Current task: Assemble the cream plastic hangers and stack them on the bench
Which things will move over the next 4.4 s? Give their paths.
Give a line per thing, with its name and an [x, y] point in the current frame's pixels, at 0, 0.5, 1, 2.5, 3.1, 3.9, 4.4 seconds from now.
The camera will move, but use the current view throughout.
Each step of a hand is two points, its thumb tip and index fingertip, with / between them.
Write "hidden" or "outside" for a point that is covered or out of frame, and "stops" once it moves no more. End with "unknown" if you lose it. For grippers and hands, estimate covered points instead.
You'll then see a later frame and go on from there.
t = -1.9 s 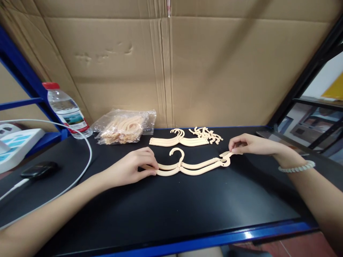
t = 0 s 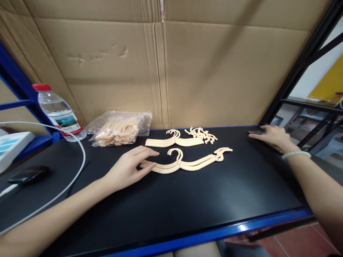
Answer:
cream plastic hanger: [175, 138] [175, 138] [175, 138] [175, 138] [174, 139] [176, 135] [172, 125]
left hand: [154, 164]/[160, 157] [154, 164]/[159, 157] [154, 167]/[160, 160] [152, 159]/[157, 157] [150, 148]/[153, 148] [150, 144]/[152, 145] [150, 139]/[149, 130]

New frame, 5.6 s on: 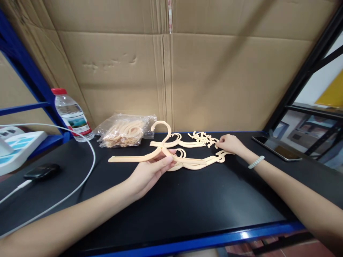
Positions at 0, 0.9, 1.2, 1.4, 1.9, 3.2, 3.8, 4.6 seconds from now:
small cream plastic hook piece: [216, 143] [225, 137] [220, 131] [214, 130] [216, 143] [207, 149] [208, 148] [214, 149]
right hand: [217, 144]/[220, 147] [226, 137]/[229, 140] [226, 131]/[227, 131] [220, 133]/[223, 136] [206, 153]/[208, 154] [202, 160]/[206, 162] [200, 161]/[207, 163] [200, 156]/[210, 159]

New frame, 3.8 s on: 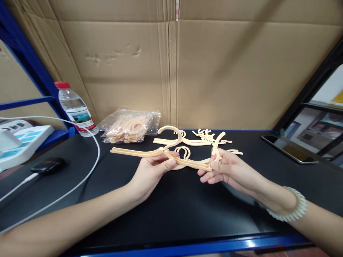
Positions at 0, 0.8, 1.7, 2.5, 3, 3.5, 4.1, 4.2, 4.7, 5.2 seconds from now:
cream plastic hanger: [165, 149] [164, 148] [156, 141] [185, 159] stops
small cream plastic hook piece: [215, 148] [222, 148] [217, 149] [233, 153] stops
left hand: [179, 161]/[177, 156] [179, 159]/[176, 156] [169, 149]/[168, 147] [157, 167]/[154, 160] [159, 170]/[160, 167] [158, 166]/[158, 163] [158, 168]/[160, 165] [158, 168]/[160, 166] [158, 169]/[161, 166] [159, 166]/[161, 163]
right hand: [206, 161]/[213, 163] [206, 156]/[216, 160] [225, 149]/[223, 146] [243, 154]/[240, 153] [240, 159]/[241, 160] [235, 157]/[238, 157] [236, 155]/[238, 157] [236, 156]/[238, 157] [234, 147]/[233, 148] [243, 134]/[237, 135]

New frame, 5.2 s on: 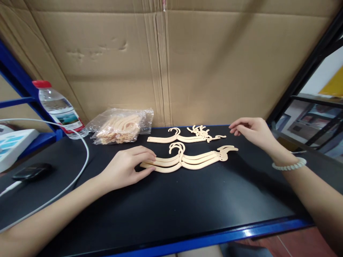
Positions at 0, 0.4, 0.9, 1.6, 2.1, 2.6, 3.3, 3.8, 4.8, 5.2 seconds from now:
left hand: [153, 166]/[155, 162] [148, 152]/[148, 151] [147, 150]/[146, 151] [143, 144]/[137, 152] [146, 151]/[142, 155] [145, 156]/[143, 157] [145, 151]/[142, 155] [137, 152]/[134, 155] [144, 141]/[145, 143] [145, 145]/[146, 149]
right hand: [236, 128]/[230, 129] [235, 130]/[227, 130] [228, 127]/[229, 131] [225, 128]/[228, 133] [224, 130]/[226, 135] [224, 131]/[226, 135] [223, 131]/[225, 136] [222, 131]/[225, 137] [216, 136]/[212, 136] [214, 139]/[213, 141]

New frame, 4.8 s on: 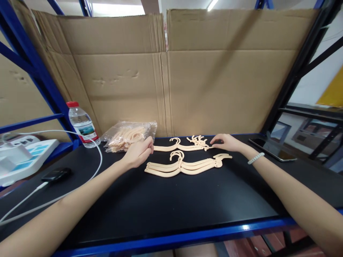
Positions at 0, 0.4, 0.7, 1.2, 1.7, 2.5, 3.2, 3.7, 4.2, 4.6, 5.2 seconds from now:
cream plastic hanger: [177, 146] [177, 146] [177, 146] [178, 146] [176, 146] [181, 131] [180, 131] [158, 147] [158, 148] [154, 149] [154, 151]
small cream plastic hook piece: [213, 146] [213, 147] [213, 146] [215, 135] [211, 137] [209, 137] [207, 140] [200, 142] [207, 145] [209, 142] [194, 148]
left hand: [150, 149]/[151, 151] [150, 152]/[151, 156] [150, 153]/[152, 155] [156, 152]/[162, 150] [158, 151]/[159, 153] [157, 145]/[160, 143] [167, 149]/[165, 140] [174, 156]/[175, 153] [173, 157]/[175, 154] [171, 157]/[173, 154] [171, 157]/[171, 153]
right hand: [213, 145]/[210, 145] [211, 148]/[211, 149] [212, 146]/[212, 148] [213, 135]/[215, 135] [209, 133]/[212, 137] [202, 144]/[203, 146] [196, 150]/[200, 152] [197, 146]/[192, 152] [197, 150]/[202, 151] [198, 150]/[200, 145] [195, 155]/[199, 157]

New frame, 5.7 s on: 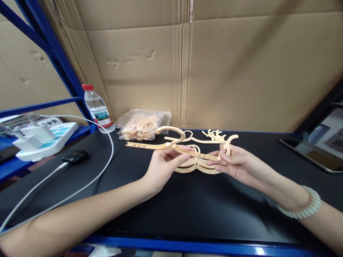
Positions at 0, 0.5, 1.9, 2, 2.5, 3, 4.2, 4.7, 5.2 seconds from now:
cream plastic hanger: [173, 145] [175, 144] [201, 143] [203, 146] [199, 159] [197, 158] [199, 154] stops
small cream plastic hook piece: [227, 146] [230, 148] [259, 146] [260, 148] [253, 163] [248, 167] [247, 159] stops
left hand: [191, 156]/[192, 150] [193, 158]/[194, 154] [182, 146]/[180, 141] [182, 151]/[179, 144] [172, 171]/[170, 170] [169, 174]/[167, 175] [172, 170]/[171, 168] [171, 170]/[177, 162] [171, 169]/[180, 157]
right hand: [219, 154]/[223, 156] [217, 161]/[226, 159] [268, 143]/[268, 142] [267, 146]/[269, 145] [260, 164]/[262, 162] [254, 166]/[260, 165] [256, 162]/[254, 163] [260, 166]/[253, 161] [259, 167]/[240, 153]

